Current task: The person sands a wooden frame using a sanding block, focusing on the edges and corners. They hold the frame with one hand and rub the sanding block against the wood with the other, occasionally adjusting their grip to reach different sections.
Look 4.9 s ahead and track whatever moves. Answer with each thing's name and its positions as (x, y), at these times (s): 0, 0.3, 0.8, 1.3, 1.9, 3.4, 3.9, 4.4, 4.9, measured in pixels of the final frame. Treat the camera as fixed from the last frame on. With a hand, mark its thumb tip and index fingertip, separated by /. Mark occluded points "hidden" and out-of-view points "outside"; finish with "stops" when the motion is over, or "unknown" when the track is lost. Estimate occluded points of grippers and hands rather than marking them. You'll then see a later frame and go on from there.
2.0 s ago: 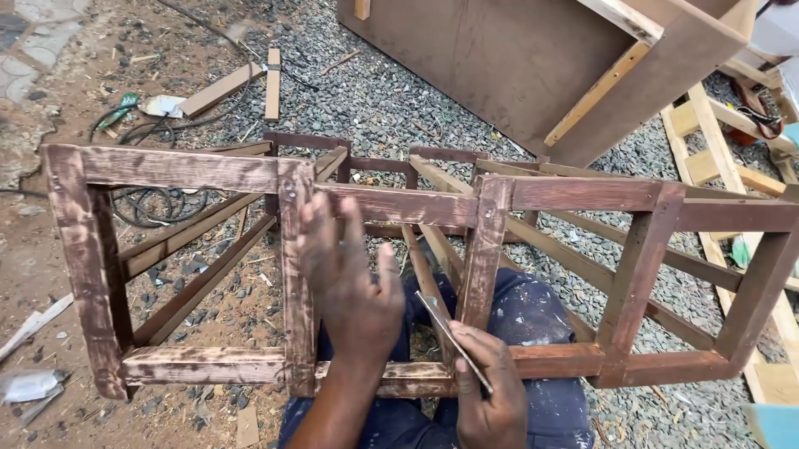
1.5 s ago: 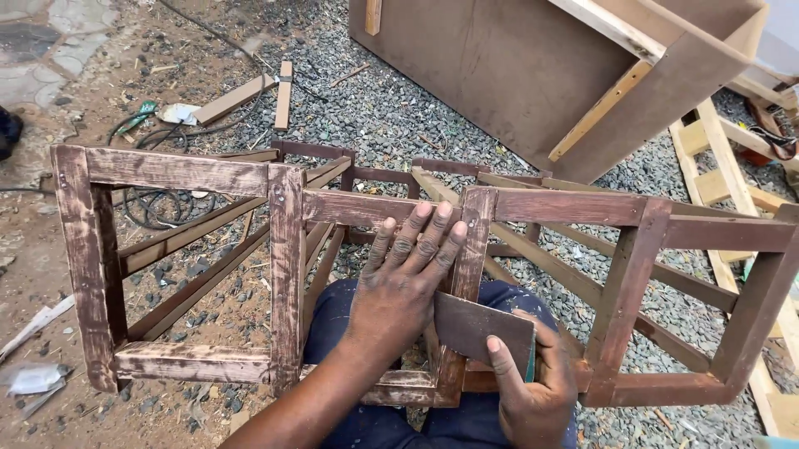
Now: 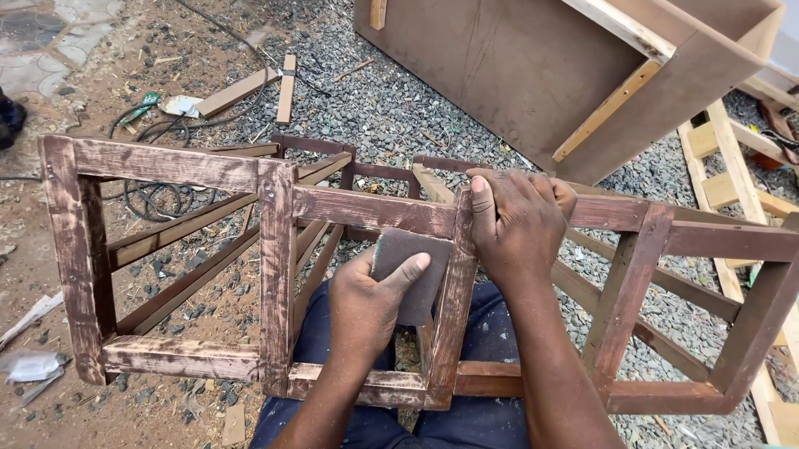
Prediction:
dark sanding block: (412, 274) (396, 240) (411, 234) (426, 241) (421, 235) (405, 265) (420, 231) (419, 247) (413, 254)
left hand: (424, 261)/(412, 264) (407, 233)/(360, 199) (441, 233)/(366, 194) (452, 228)/(419, 202) (447, 223)/(428, 204) (435, 247)/(410, 226) (455, 219)/(429, 198) (450, 237)/(427, 217) (443, 245)/(420, 227)
right hand: (475, 176)/(468, 165) (479, 177)/(471, 169) (479, 180)/(473, 172) (479, 172)/(475, 176) (481, 172)/(474, 177) (474, 181)/(469, 177) (471, 181)/(472, 180) (475, 176)/(472, 176) (474, 178)/(471, 182)

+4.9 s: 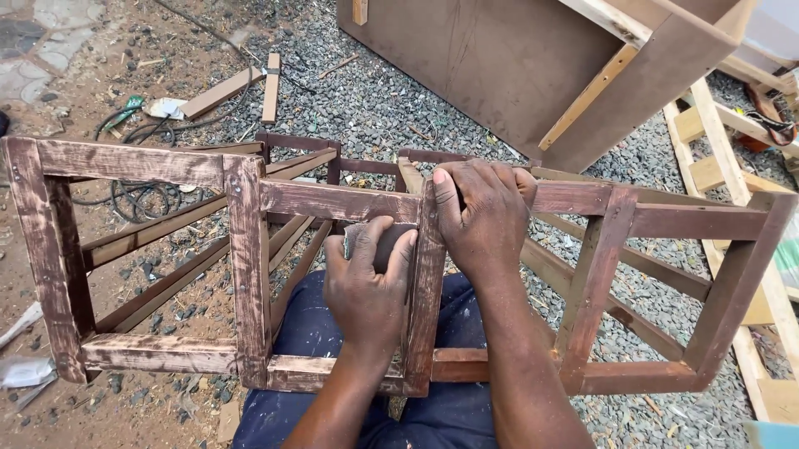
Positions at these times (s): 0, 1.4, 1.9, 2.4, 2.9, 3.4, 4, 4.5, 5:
dark sanding block: (385, 247) (353, 229) (369, 232) (362, 232) (336, 234) (374, 243) (287, 234) (387, 213) (399, 194)
brown wooden frame: (426, 284) (423, 285) (422, 287) (418, 292) (419, 294) (416, 300) (415, 295) (422, 292) (421, 294)
left hand: (414, 238)/(390, 221) (399, 213)/(325, 196) (402, 215)/(357, 199) (394, 218)/(356, 202) (369, 216)/(325, 204) (402, 228)/(362, 217) (313, 204)/(262, 202) (414, 199)/(371, 185) (418, 184)/(382, 174)
right hand: (437, 170)/(436, 175) (430, 173)/(433, 176) (430, 176)/(435, 181) (429, 181)/(431, 178) (429, 181)/(434, 180) (423, 182)/(429, 182) (422, 179)/(429, 181) stops

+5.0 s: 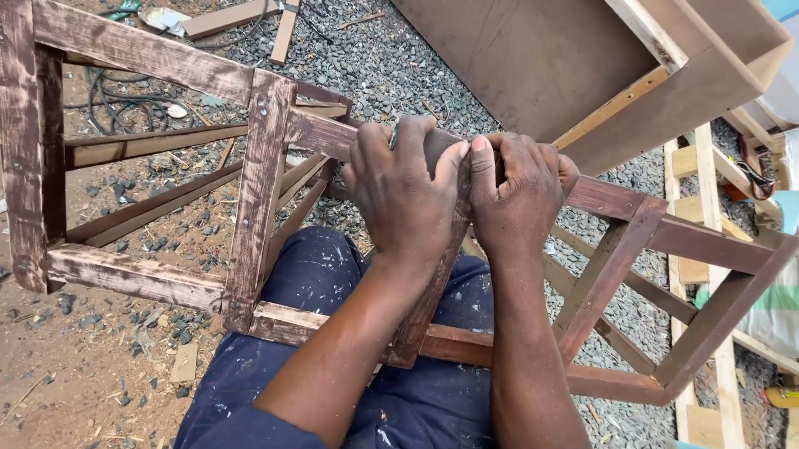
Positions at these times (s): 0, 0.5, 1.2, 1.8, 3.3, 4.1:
dark sanding block: (441, 155) (366, 148) (322, 158) (421, 194) (329, 150) (419, 189)
left hand: (462, 149)/(430, 127) (393, 127)/(356, 124) (352, 141)/(310, 130) (449, 188)/(414, 175) (356, 136)/(320, 129) (450, 180)/(413, 168)

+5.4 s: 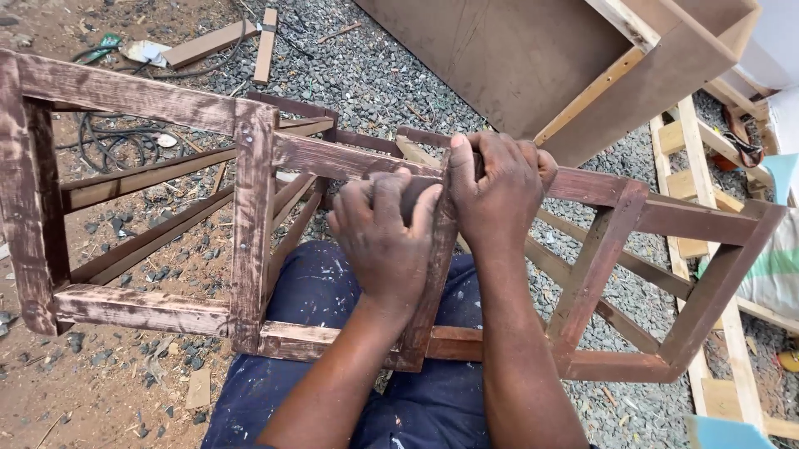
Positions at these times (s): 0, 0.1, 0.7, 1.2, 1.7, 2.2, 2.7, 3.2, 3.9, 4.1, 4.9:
dark sanding block: (416, 200) (408, 195) (406, 195) (421, 168) (325, 229) (292, 257) (267, 204) (256, 234) (253, 249) (277, 266) (416, 198)
brown wooden frame: (437, 262) (432, 262) (430, 261) (431, 266) (425, 265) (422, 265) (397, 227) (375, 207) (383, 227) (383, 227) (368, 228)
left hand: (440, 189)/(407, 181) (435, 186)/(398, 173) (430, 182)/(397, 176) (440, 161)/(408, 148) (340, 223)/(321, 207) (295, 256)/(285, 246) (272, 177)/(265, 174) (252, 208)/(252, 212) (247, 267)/(257, 248) (297, 301)/(286, 254) (266, 162)/(276, 154)
right hand: (458, 136)/(463, 150) (455, 138)/(462, 151) (455, 140)/(460, 151) (454, 140)/(461, 152) (448, 146)/(453, 148) (359, 238)/(385, 183) (339, 191)/(354, 131) (340, 192)/(346, 128) (235, 336)/(266, 233) (271, 301)/(297, 235) (383, 199)/(451, 139)

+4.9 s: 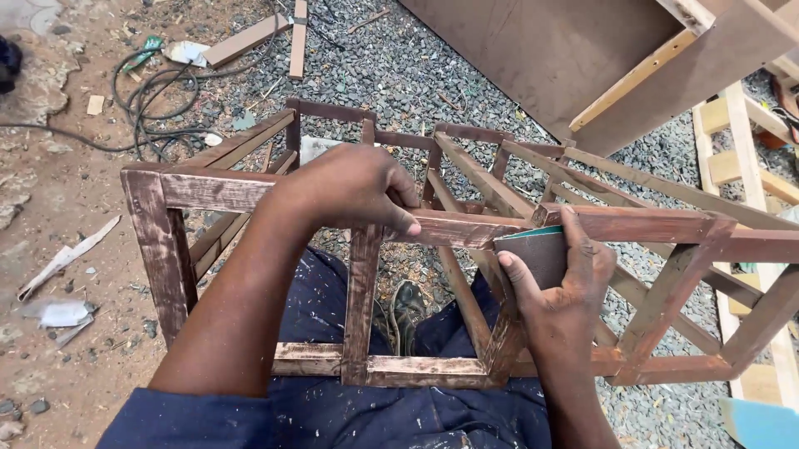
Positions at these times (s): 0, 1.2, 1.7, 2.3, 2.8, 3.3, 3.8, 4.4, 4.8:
dark sanding block: (534, 259) (478, 254) (454, 253) (468, 258) (453, 253) (455, 261) (456, 255) (443, 256) (463, 263)
brown wooden frame: (506, 297) (481, 293) (489, 289) (494, 291) (505, 296) (507, 292) (498, 295) (501, 294) (497, 287)
left hand: (408, 236)/(409, 224) (432, 170)/(417, 213) (443, 165)/(399, 219) (449, 183)/(402, 217) (454, 192)/(393, 231) (396, 159)/(364, 180) (367, 156)/(357, 174) (362, 153)/(353, 174) (359, 153)/(352, 179)
right hand: (502, 258)/(567, 208) (444, 243)/(470, 217) (428, 246)/(448, 226) (440, 248)/(462, 231) (424, 241)/(447, 223) (429, 247)/(451, 232) (430, 243)/(453, 226) (415, 239)/(440, 221) (434, 246)/(462, 229)

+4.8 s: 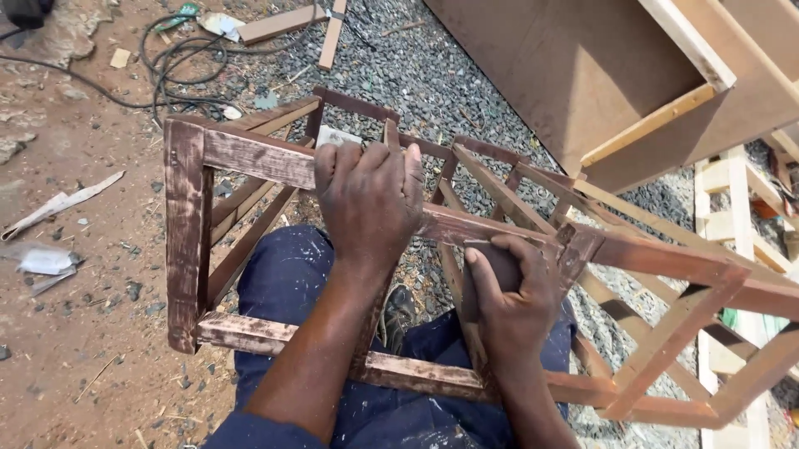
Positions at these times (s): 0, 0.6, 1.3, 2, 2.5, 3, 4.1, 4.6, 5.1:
dark sanding block: (492, 272) (460, 252) (457, 260) (451, 238) (467, 251) (512, 277) (509, 263) (571, 309) (576, 320)
brown wooden frame: (524, 299) (528, 296) (525, 294) (534, 305) (534, 306) (537, 302) (537, 302) (546, 319) (546, 310)
left hand: (416, 146)/(398, 171) (415, 151)/(402, 173) (421, 147)/(404, 170) (422, 156)/(401, 154) (425, 152)/(405, 154) (454, 194)/(406, 188) (434, 183)/(407, 176) (443, 195)/(418, 173) (531, 267)/(484, 232)
right hand: (466, 250)/(496, 239) (442, 239)/(467, 223) (437, 244)/(461, 229) (434, 216)/(457, 203) (448, 230)/(473, 217) (492, 260)/(518, 247) (470, 243)/(470, 237) (560, 292)/(585, 281) (571, 301)/(599, 281)

